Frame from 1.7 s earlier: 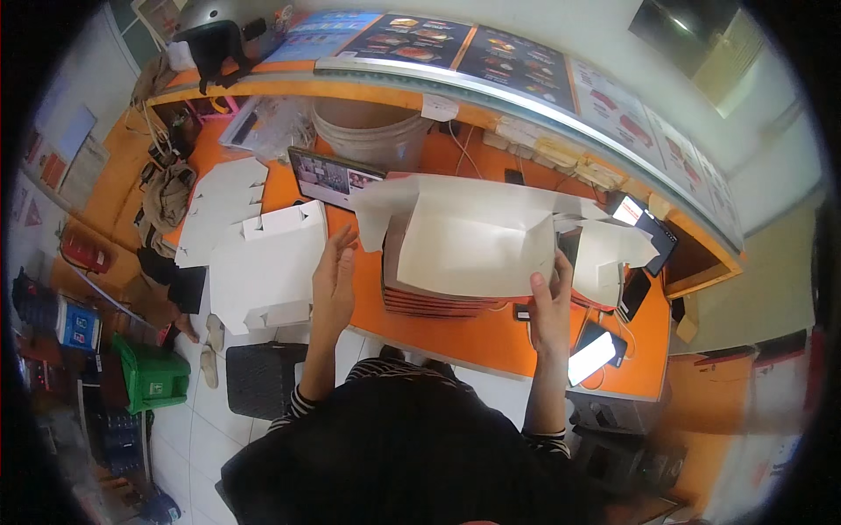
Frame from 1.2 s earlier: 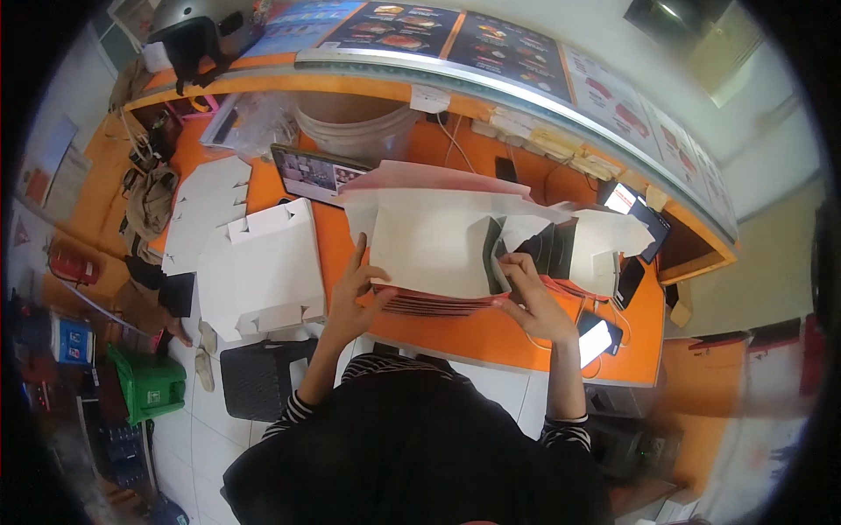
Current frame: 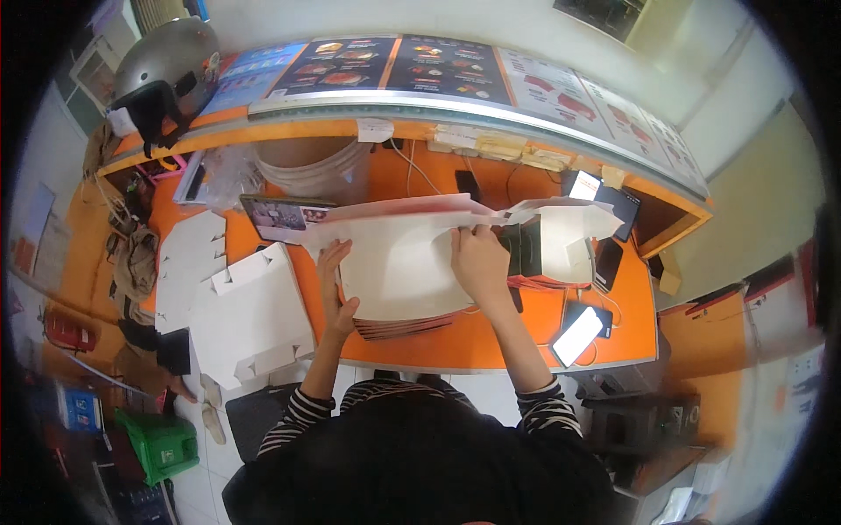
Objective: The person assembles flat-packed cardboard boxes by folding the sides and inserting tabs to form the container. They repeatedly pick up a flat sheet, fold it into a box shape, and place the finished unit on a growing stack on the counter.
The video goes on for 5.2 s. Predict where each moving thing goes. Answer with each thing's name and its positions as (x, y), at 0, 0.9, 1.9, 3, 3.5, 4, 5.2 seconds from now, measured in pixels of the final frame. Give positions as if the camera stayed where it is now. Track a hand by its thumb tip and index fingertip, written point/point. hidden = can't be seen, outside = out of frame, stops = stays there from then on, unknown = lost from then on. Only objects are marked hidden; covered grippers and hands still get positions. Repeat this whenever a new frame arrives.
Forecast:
red and white cardboard food box: (565, 243) (564, 248) (436, 262) (394, 257) (392, 265) (393, 260) (411, 258)
left hand: (362, 297)/(347, 246) (376, 308)/(357, 267) (335, 291)/(346, 267) (364, 308)/(355, 304) (363, 309)/(357, 307) (359, 290)/(345, 241) (358, 290)/(348, 253)
right hand: (455, 230)/(464, 237) (549, 264)/(550, 271) (523, 265)/(508, 246) (482, 293)/(476, 274) (477, 308)/(470, 289) (454, 226)/(467, 222) (599, 256)/(611, 259)

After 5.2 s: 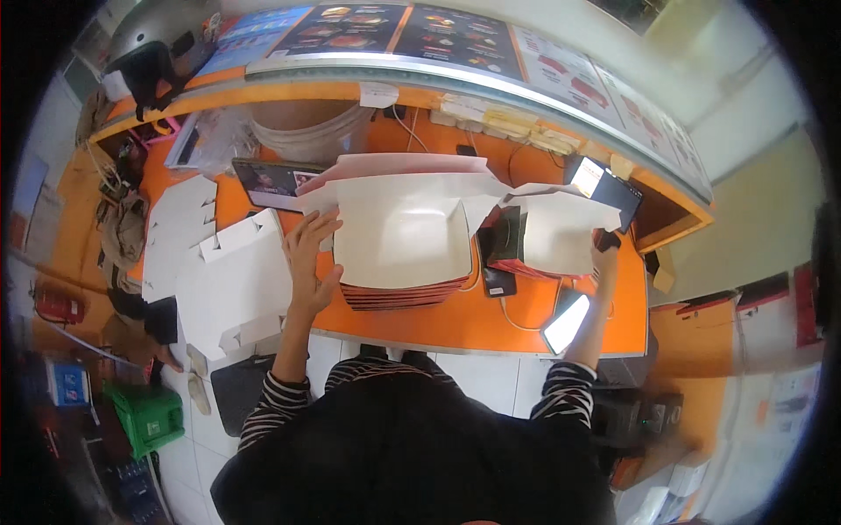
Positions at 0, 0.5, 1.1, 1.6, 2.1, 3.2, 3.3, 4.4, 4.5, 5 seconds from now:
red and white cardboard food box: (557, 232) (561, 232) (461, 225) (374, 230) (389, 228) (406, 219) (406, 220) (400, 227) stops
red and white cardboard food box: hidden hidden hidden (544, 222) (544, 222) (544, 222) (544, 222) (555, 230) (565, 242) (466, 259)
left hand: (347, 263)/(338, 224) (378, 239)/(381, 201) (342, 236)/(334, 191) (353, 287)/(347, 272) (356, 283)/(348, 281) (348, 261)/(343, 202) (349, 262)/(344, 202) (366, 319)/(353, 250) (425, 337)/(408, 262) (404, 302)/(399, 255)
right hand: (594, 242)/(605, 247) (587, 263)/(588, 256) (566, 225)/(548, 215) (474, 244)/(473, 227) (467, 281)/(470, 257) (462, 199)/(460, 204) (462, 198)/(461, 202) (526, 241)/(525, 249) (523, 261)/(524, 262) (553, 284)/(573, 240)

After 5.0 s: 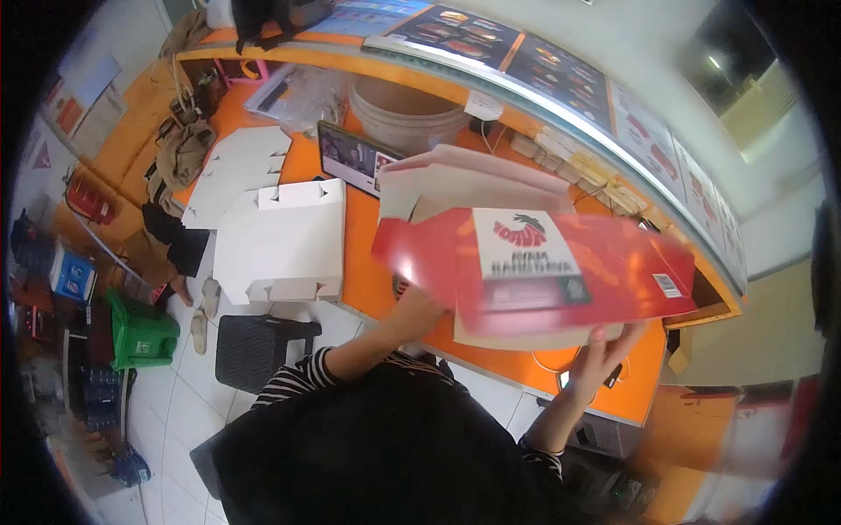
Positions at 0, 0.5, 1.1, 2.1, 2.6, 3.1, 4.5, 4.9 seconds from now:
red and white cardboard food box: (532, 282) (516, 231) (482, 228) (470, 251) (485, 226) (487, 226) hidden hidden
red and white cardboard food box: (594, 286) (594, 286) (594, 286) (594, 286) (594, 286) (594, 286) (521, 252) (508, 218)
left hand: (463, 303)/(468, 259) (393, 243)/(395, 199) (422, 269)/(407, 197) (410, 269)/(404, 274) (423, 246)/(434, 199) (422, 245)/(425, 189) (424, 234)/(433, 203) (399, 234)/(404, 197)
right hand: (599, 329)/(624, 295) (596, 269)/(582, 250) (561, 261)/(557, 249) (521, 289)/(530, 271) (536, 216)/(537, 226) (531, 222)/(529, 235) (608, 305)/(594, 273) (573, 267)/(587, 241)

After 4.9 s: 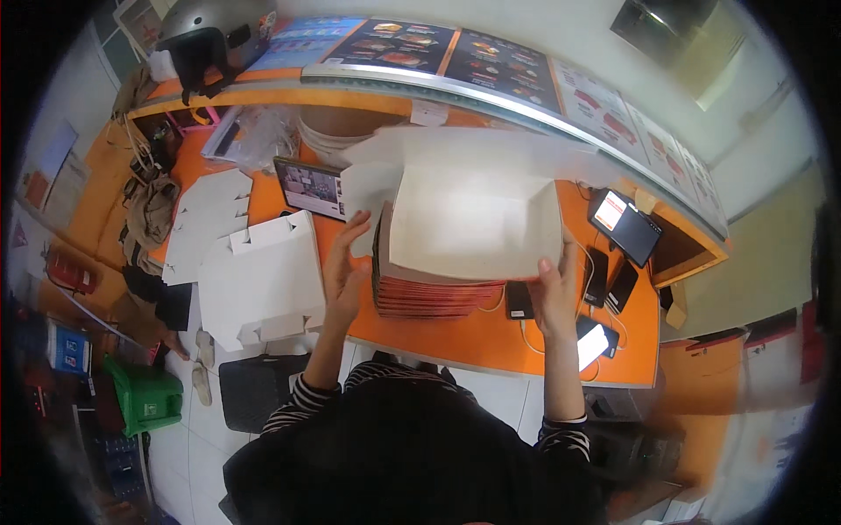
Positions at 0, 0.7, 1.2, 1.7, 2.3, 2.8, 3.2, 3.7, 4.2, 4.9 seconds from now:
red and white cardboard food box: (473, 218) (446, 223) (437, 236) (437, 251) (441, 212) (455, 211) (472, 199) (463, 208) stops
red and white cardboard food box: (263, 281) (263, 281) (263, 281) (263, 281) (263, 281) (263, 281) (263, 281) (263, 281) (275, 294) (267, 288)
stack of nested red food boxes: (434, 294) (434, 294) (434, 294) (434, 294) (434, 294) (439, 280) (459, 271) (452, 265) stops
left hand: (368, 256)/(366, 219) (379, 257)/(348, 211) (398, 268)/(387, 268) (376, 277)/(382, 284) (389, 235)/(386, 183) (398, 238)/(400, 190) (426, 225)/(428, 180) (299, 348)/(294, 311) (296, 342)/(305, 329) (274, 331)/(276, 321)
right hand: (545, 254)/(555, 225) (522, 248)/(514, 236) (511, 284)/(508, 262) (495, 273)/(507, 261) (502, 209)/(506, 218) (474, 239)/(485, 227) (514, 190)/(521, 161) (373, 317)/(362, 307) (349, 334)/(340, 320) (306, 290)/(313, 291)

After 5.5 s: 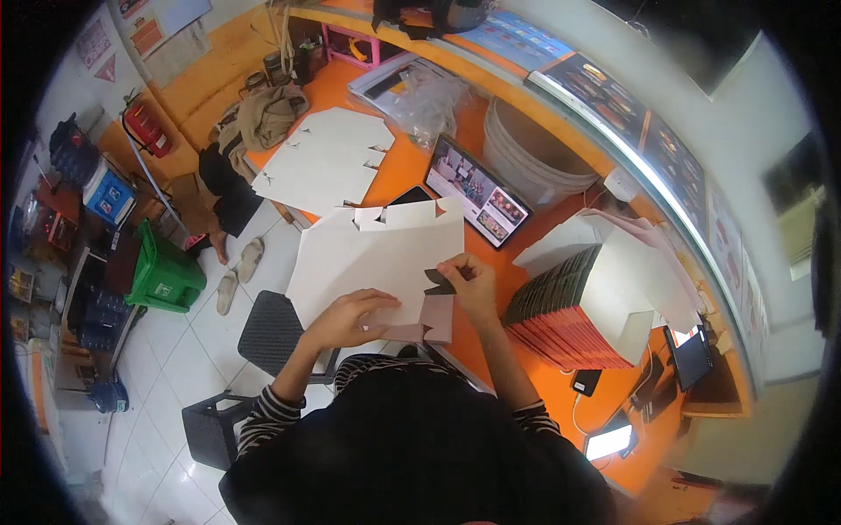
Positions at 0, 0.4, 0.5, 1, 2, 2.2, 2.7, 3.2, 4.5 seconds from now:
red and white cardboard food box: (378, 265) (375, 267) (379, 269) (367, 272) (385, 266) (388, 267) (364, 257) (383, 259) (426, 280)
left hand: (391, 328)/(398, 306) (358, 292)/(358, 290) (358, 298)/(358, 292) (362, 291)/(357, 292) (381, 280)/(380, 262) (380, 290)/(385, 273) (358, 319)/(345, 297) (343, 282)/(307, 247) (397, 301)/(400, 291)
right hand: (438, 267)/(442, 271) (416, 290)/(426, 275) (413, 295)/(423, 279) (393, 302)/(406, 293) (408, 287)/(413, 302) (400, 286)/(404, 294) (385, 295)/(446, 204) (400, 310)/(405, 289) (427, 320)/(436, 283)

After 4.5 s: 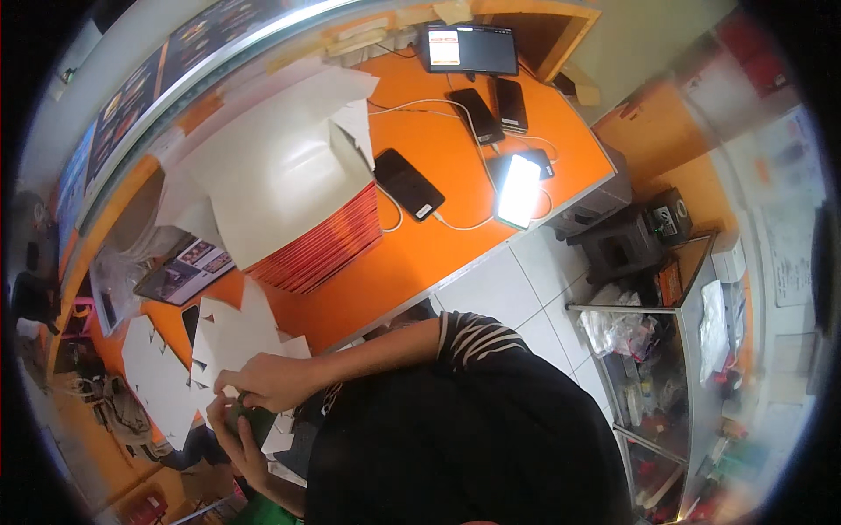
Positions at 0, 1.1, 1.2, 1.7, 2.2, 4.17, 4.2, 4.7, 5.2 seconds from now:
red and white cardboard food box: (239, 367) (250, 379) (248, 382) (236, 329) (308, 137) (277, 194) (277, 195) (265, 147) (264, 150)
stack of nested red food boxes: (313, 239) (313, 239) (313, 239) (313, 239) (313, 239) (313, 239) (313, 239) (322, 229) (322, 225)
left hand: (238, 418)/(235, 408) (248, 434)/(258, 436) (245, 438)/(253, 440) (305, 374)/(267, 348) (231, 321)/(206, 303) (262, 261)/(266, 263) (261, 265)/(267, 264) (231, 219)/(194, 179) (241, 218)/(206, 185)
right hand: (254, 405)/(221, 389) (275, 417)/(251, 396) (276, 422)/(247, 403) (263, 347)/(249, 228) (408, 83)/(395, 87) (377, 194)/(376, 171) (375, 191)/(376, 168) (325, 105)/(337, 111) (335, 105)/(351, 105)

